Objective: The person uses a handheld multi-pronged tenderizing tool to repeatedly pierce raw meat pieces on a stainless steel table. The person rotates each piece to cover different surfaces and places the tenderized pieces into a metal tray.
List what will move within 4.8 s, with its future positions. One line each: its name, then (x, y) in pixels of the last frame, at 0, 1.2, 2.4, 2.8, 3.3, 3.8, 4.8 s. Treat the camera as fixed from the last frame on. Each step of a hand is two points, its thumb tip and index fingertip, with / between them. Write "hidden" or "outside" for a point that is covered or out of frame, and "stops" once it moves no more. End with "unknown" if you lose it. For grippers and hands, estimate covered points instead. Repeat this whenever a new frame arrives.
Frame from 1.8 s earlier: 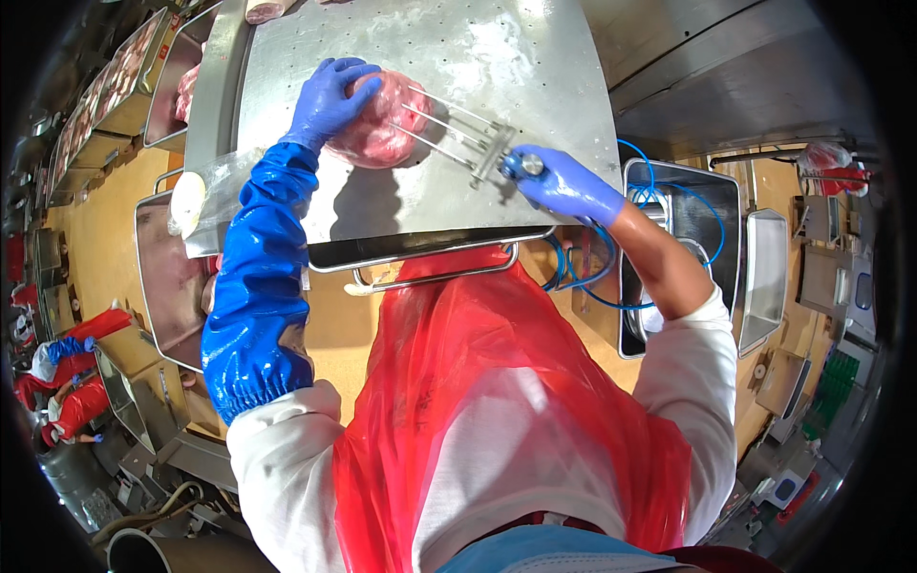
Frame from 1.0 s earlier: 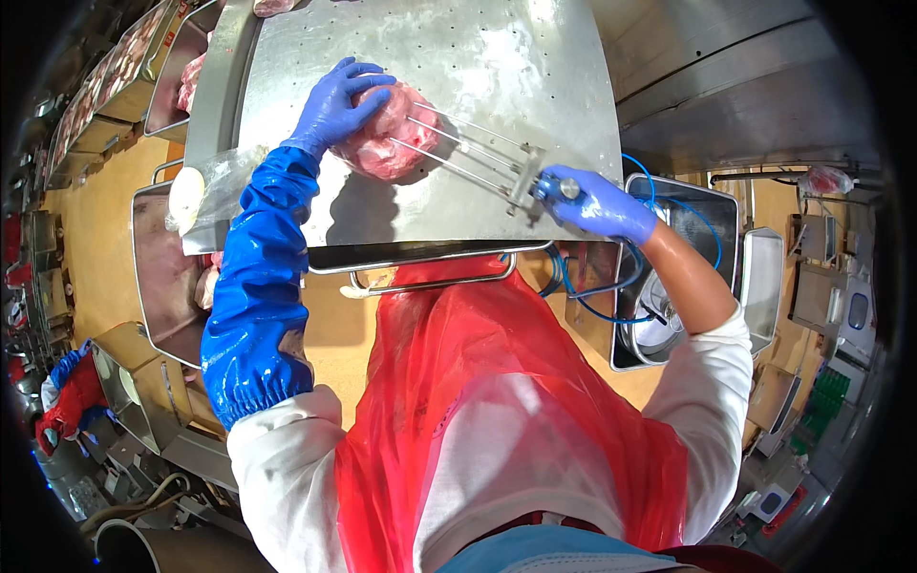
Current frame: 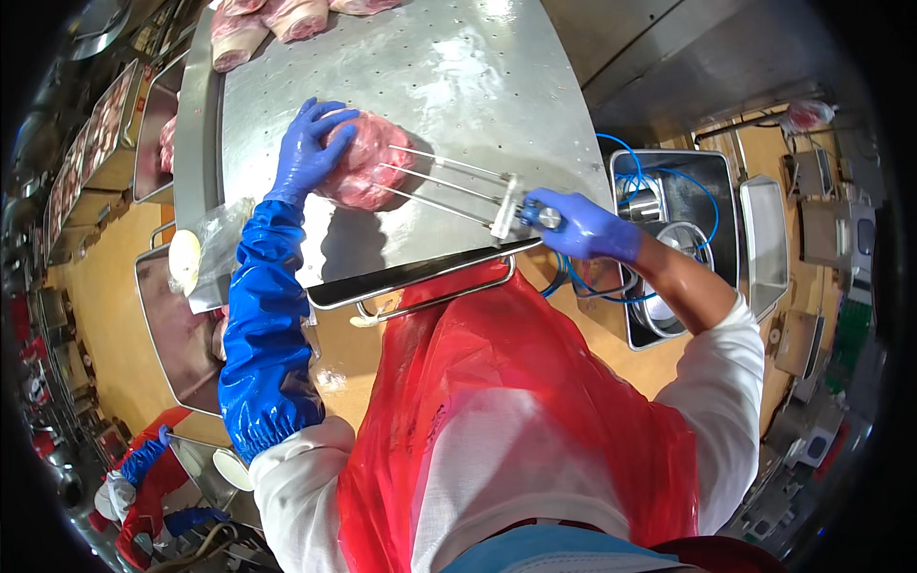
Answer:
raw pork knuckle: (362, 162) (346, 156) (345, 147) (350, 134) (385, 136) (374, 136) (377, 124)
three-pronged metal tool with blue handle: (507, 208) (453, 181) (454, 185) (530, 249) (499, 225) (449, 199) (457, 170)
left hand: (351, 131)/(352, 116) (387, 134)/(384, 103) (395, 152)/(356, 113) (329, 154)/(328, 83) (381, 110)/(391, 89) (373, 117)/(381, 95) (412, 119)/(413, 108)
right hand: (541, 230)/(531, 215) (494, 215)/(480, 184) (481, 219)/(476, 207) (542, 278)/(539, 251) (520, 254)/(521, 223) (477, 230)/(478, 205) (480, 205)/(483, 202)

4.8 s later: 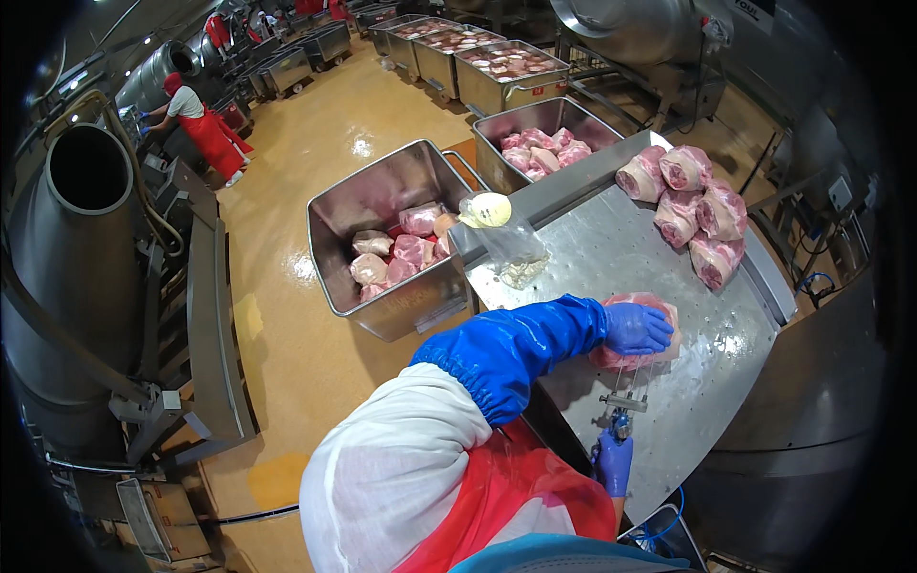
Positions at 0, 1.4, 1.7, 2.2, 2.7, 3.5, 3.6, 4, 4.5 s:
raw pork knuckle: (636, 331) (603, 338) (610, 347) (628, 343) (650, 376) (630, 379) (641, 371) stops
three-pronged metal tool with blue handle: (622, 403) (616, 488) (593, 492) (594, 471) (587, 510) (624, 472) (625, 474) (630, 475) (620, 475)
left hand: (649, 354)/(656, 349) (618, 298)/(597, 284) (633, 300)/(617, 326) (641, 347)/(640, 301) (621, 403)/(673, 359) (610, 395)/(659, 343) (616, 402)/(663, 353) (620, 405)/(666, 361) (614, 400)/(663, 352)
right hand: (602, 432)/(605, 433) (585, 508)/(600, 495) (580, 513)/(592, 498) (580, 501)/(592, 487) (571, 527)/(580, 512) (616, 511)/(616, 504) (619, 502)/(621, 491) (616, 513)/(620, 497) (610, 502)/(613, 491)

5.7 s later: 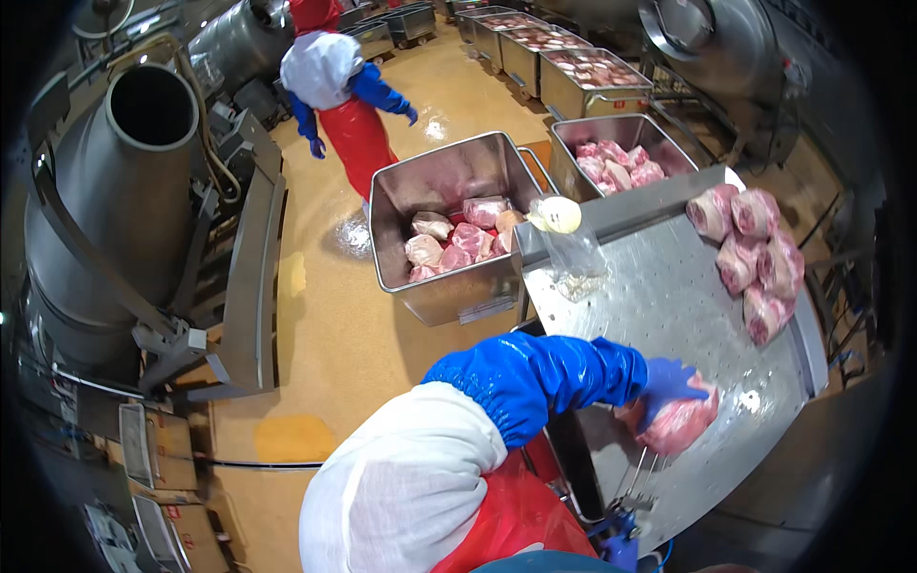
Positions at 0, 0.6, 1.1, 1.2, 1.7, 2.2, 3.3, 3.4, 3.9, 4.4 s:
raw pork knuckle: (673, 415) (672, 416) (673, 398) (677, 385) (681, 386) (675, 374) (681, 376) (684, 380) (669, 380) (684, 384)
three-pronged metal tool with blue handle: (628, 506) (632, 506) (585, 544) (577, 547) (597, 503) (629, 439) (615, 446) (616, 444) (592, 510) (632, 457)
left hand: (641, 429)/(708, 401) (642, 431)/(706, 407) (640, 396)/(698, 374) (666, 375)/(707, 351) (695, 396)/(715, 369) (688, 385)/(710, 359) (647, 433)/(665, 437) (669, 402)/(702, 398) (651, 370)/(703, 374) (655, 415)/(692, 422)
right hand: (610, 503)/(607, 497) (608, 468)/(609, 463) (560, 565)/(577, 554) (554, 565)/(575, 554) (574, 527)/(596, 517) (606, 467)/(610, 464) (590, 476)/(594, 471) (592, 473)/(601, 469) (566, 534)/(586, 518) (606, 487)/(613, 473)

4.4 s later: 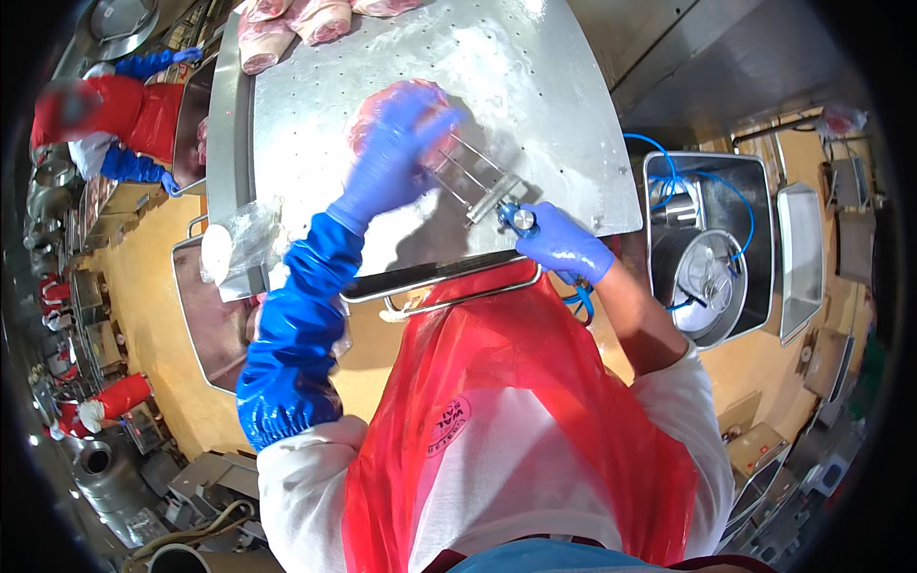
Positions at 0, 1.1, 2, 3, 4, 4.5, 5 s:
raw pork knuckle: (401, 136) (397, 142) (398, 139) (383, 135) (367, 143) (387, 134) (392, 133)
three-pronged metal tool with blue handle: (494, 199) (488, 203) (472, 199) (482, 205) (485, 204) (491, 202) (474, 201)
left hand: (439, 173)/(460, 125) (413, 138)/(424, 89) (418, 115)/(399, 79) (474, 169)/(480, 141) (447, 139)/(441, 116) (484, 188)/(487, 173) (411, 137)/(391, 86)
right hand: (522, 240)/(511, 223) (518, 248)/(515, 228) (504, 241)/(510, 242) (509, 247)/(520, 253) (520, 239)/(516, 232) (512, 243)/(521, 250) (505, 246)/(514, 251)

